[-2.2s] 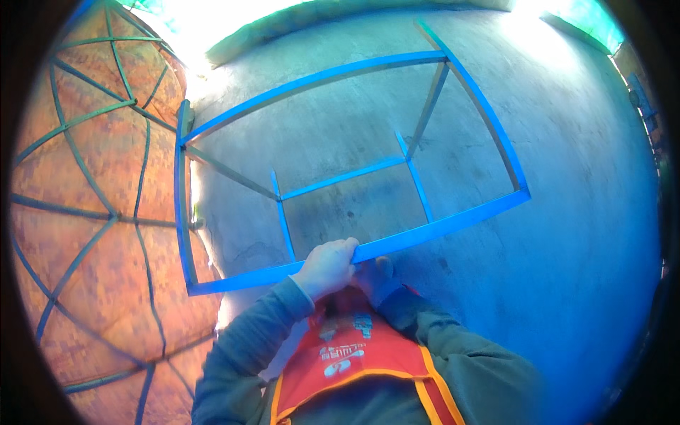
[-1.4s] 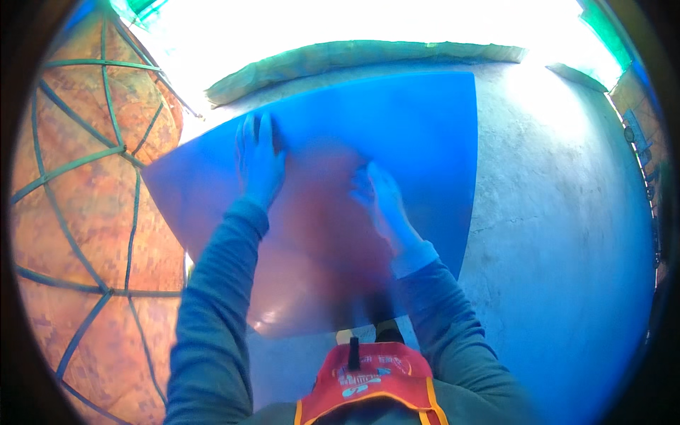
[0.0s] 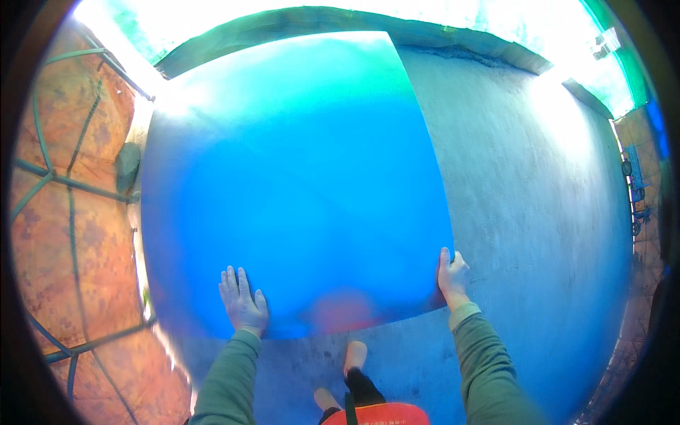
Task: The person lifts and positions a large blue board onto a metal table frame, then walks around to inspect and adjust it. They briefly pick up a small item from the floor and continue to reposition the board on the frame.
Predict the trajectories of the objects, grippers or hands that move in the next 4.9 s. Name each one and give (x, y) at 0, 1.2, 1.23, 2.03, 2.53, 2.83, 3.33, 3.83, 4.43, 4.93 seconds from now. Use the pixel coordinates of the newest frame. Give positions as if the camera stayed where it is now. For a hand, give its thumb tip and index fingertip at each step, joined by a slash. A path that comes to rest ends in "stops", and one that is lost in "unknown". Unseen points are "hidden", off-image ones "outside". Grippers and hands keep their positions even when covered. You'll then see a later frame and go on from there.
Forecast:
large blue board: (297, 175) (233, 171) (234, 173) (273, 182) (274, 190) (271, 191) (263, 195) (276, 200) (291, 197) (299, 196)
left hand: (257, 293)/(239, 270) (162, 278)/(152, 269) (163, 279)/(154, 271) (186, 301)/(174, 291) (190, 317)/(180, 305) (191, 317)/(182, 307) (189, 329)/(191, 326) (186, 329)/(188, 326) (181, 328)/(181, 329) (172, 321)/(173, 324)
right hand: (444, 250)/(447, 260) (354, 298)/(336, 298) (356, 298)/(338, 297) (365, 317)/(352, 317) (352, 332)/(342, 335) (353, 329)/(340, 332) (341, 334)/(331, 335) (346, 337)/(339, 338) (405, 329)/(390, 327) (417, 337)/(400, 331)

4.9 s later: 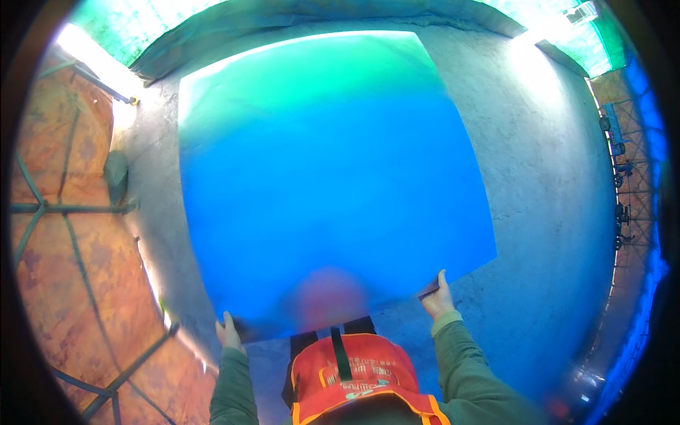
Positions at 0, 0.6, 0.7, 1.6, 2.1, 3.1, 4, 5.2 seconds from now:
large blue board: (331, 168) (328, 200) (348, 191) (314, 183) (301, 188) (277, 211) (277, 201) (313, 205)
metal table frame: hidden (277, 297) (282, 278) hidden hidden hidden hidden hidden
left hand: (225, 311)/(222, 315) (197, 225)/(184, 215) (204, 241)/(191, 230) (246, 314)/(248, 310) (235, 317)/(235, 314) (225, 322)/(222, 323) (223, 320)/(224, 323) (197, 301)/(206, 303)
right hand: (444, 271)/(428, 269) (400, 325)/(376, 316) (379, 320)/(352, 311) (416, 259)/(403, 261) (400, 278)/(390, 282) (398, 278)/(388, 286) (391, 281)/(383, 286) (438, 308)/(423, 301)

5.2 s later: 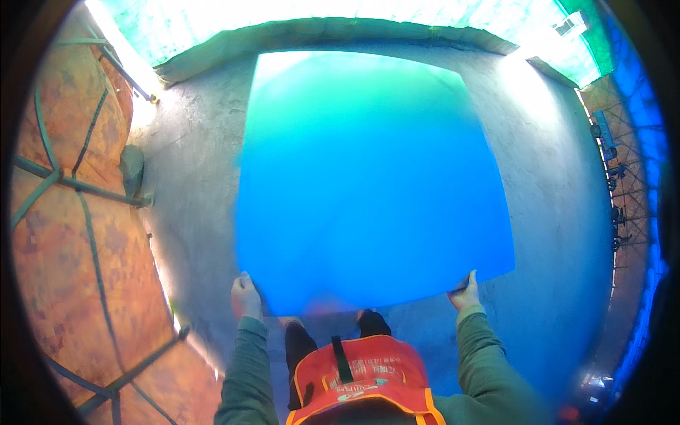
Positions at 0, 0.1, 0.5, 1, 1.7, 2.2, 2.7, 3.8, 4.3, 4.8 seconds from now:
large blue board: (372, 175) (367, 177) (365, 186) (341, 136) (328, 142) (329, 154) (309, 150) (363, 154) (345, 141) (359, 163)
left hand: (244, 274)/(251, 280) (232, 259)/(237, 265) (218, 179)/(220, 186) (230, 98)/(231, 106) (220, 79)/(217, 81) (199, 151)/(189, 136) (205, 246)/(204, 243) (341, 277)/(332, 243) (350, 279)/(333, 253) (447, 239)/(429, 255)
right hand: (475, 271)/(461, 267) (469, 289)/(454, 284) (422, 343)/(404, 334) (330, 299)/(317, 285) (241, 243)/(233, 242) (278, 327)/(280, 334) (276, 303)/(277, 308) (437, 335)/(429, 336) (502, 217)/(496, 222) (455, 153)/(451, 163)

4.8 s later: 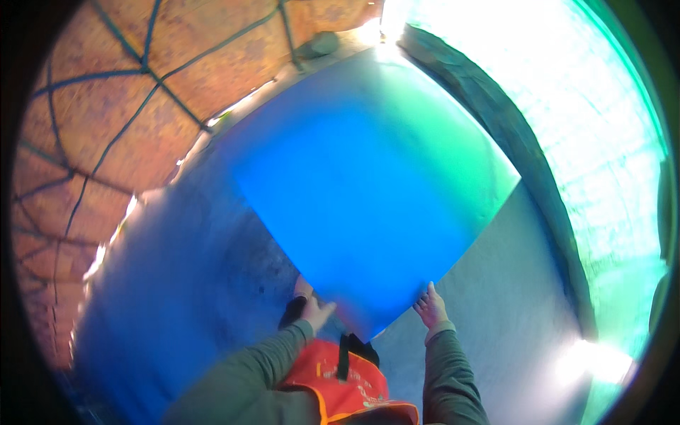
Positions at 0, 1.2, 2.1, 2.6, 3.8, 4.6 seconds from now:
large blue board: (372, 186) (361, 216) (387, 226) (392, 217) (402, 204) (410, 214)
left hand: (332, 301)/(314, 291) (329, 354)/(323, 351) (356, 361)/(347, 362) (369, 358)/(360, 357) (386, 345)/(368, 343) (391, 343)/(376, 341)
right hand: (431, 283)/(421, 288) (415, 317)/(410, 321) (472, 297)/(458, 298) (453, 317)/(440, 320) (476, 285)/(467, 291) (480, 287)/(468, 292)

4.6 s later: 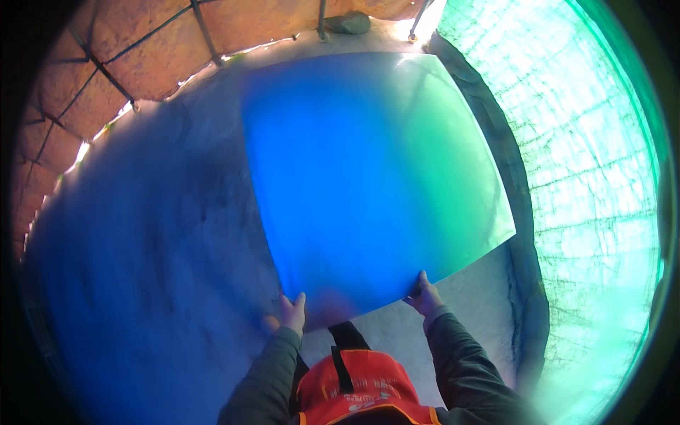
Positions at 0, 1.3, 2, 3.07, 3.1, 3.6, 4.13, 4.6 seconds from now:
large blue board: (372, 181) (386, 170) (386, 170) (386, 170) (386, 170) (386, 170) (377, 158) (373, 140)
left hand: (301, 295)/(288, 290) (246, 337)/(242, 335) (187, 373)/(186, 371) (170, 102)/(170, 105) (176, 96)/(176, 100) (235, 81)/(235, 83) (262, 84)/(261, 90) (255, 83)/(258, 84)
right hand: (423, 271)/(408, 274) (324, 310)/(351, 282) (317, 311)/(353, 274) (247, 160)/(262, 183) (249, 155)/(261, 179) (276, 148)/(269, 163) (273, 153)/(269, 157) (266, 148)/(263, 151)

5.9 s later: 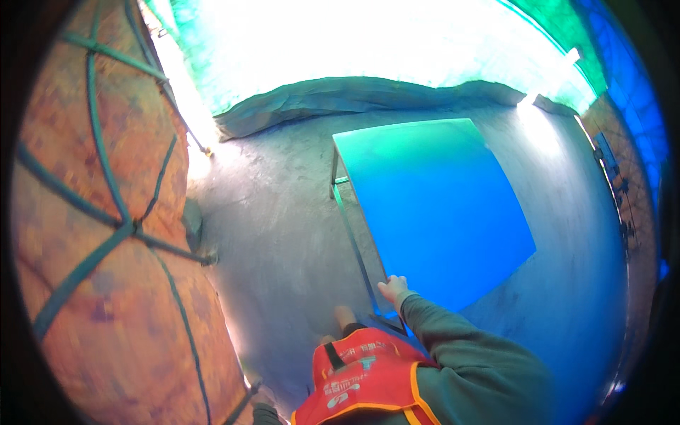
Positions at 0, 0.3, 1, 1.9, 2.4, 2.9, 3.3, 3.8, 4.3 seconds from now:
left hand: (252, 380)/(253, 378) (256, 334)/(256, 334) (228, 189)/(227, 190) (332, 128)/(331, 128) (325, 121)/(328, 118) (327, 98)/(325, 98) (373, 83)/(370, 82) (436, 97)/(437, 99) (469, 137)/(467, 139)
right hand: (381, 285)/(390, 280) (358, 249)/(363, 250) (346, 211)/(354, 219) (345, 200)/(333, 207) (339, 187)/(333, 207) (337, 199)/(333, 216) (371, 143)/(362, 160) (388, 153)/(371, 160) (384, 137)/(385, 138)

